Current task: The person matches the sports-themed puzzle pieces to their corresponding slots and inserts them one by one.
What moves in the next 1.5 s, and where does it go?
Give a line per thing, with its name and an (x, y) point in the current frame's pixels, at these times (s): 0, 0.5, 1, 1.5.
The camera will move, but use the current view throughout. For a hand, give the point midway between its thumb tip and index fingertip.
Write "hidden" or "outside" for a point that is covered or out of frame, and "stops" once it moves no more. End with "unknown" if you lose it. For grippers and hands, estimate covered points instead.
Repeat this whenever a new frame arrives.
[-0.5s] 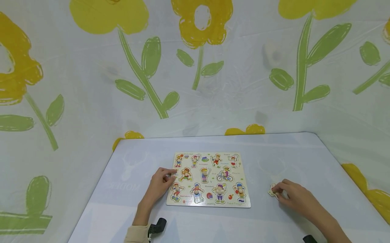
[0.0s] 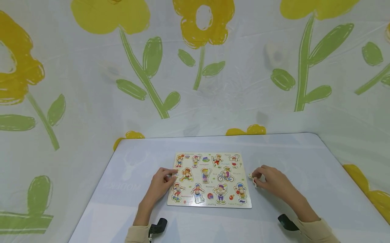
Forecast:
small sports figure puzzle piece: (253, 179) (238, 167) (233, 160) (233, 160)
right hand: (254, 181) (239, 169) (233, 163) (232, 163)

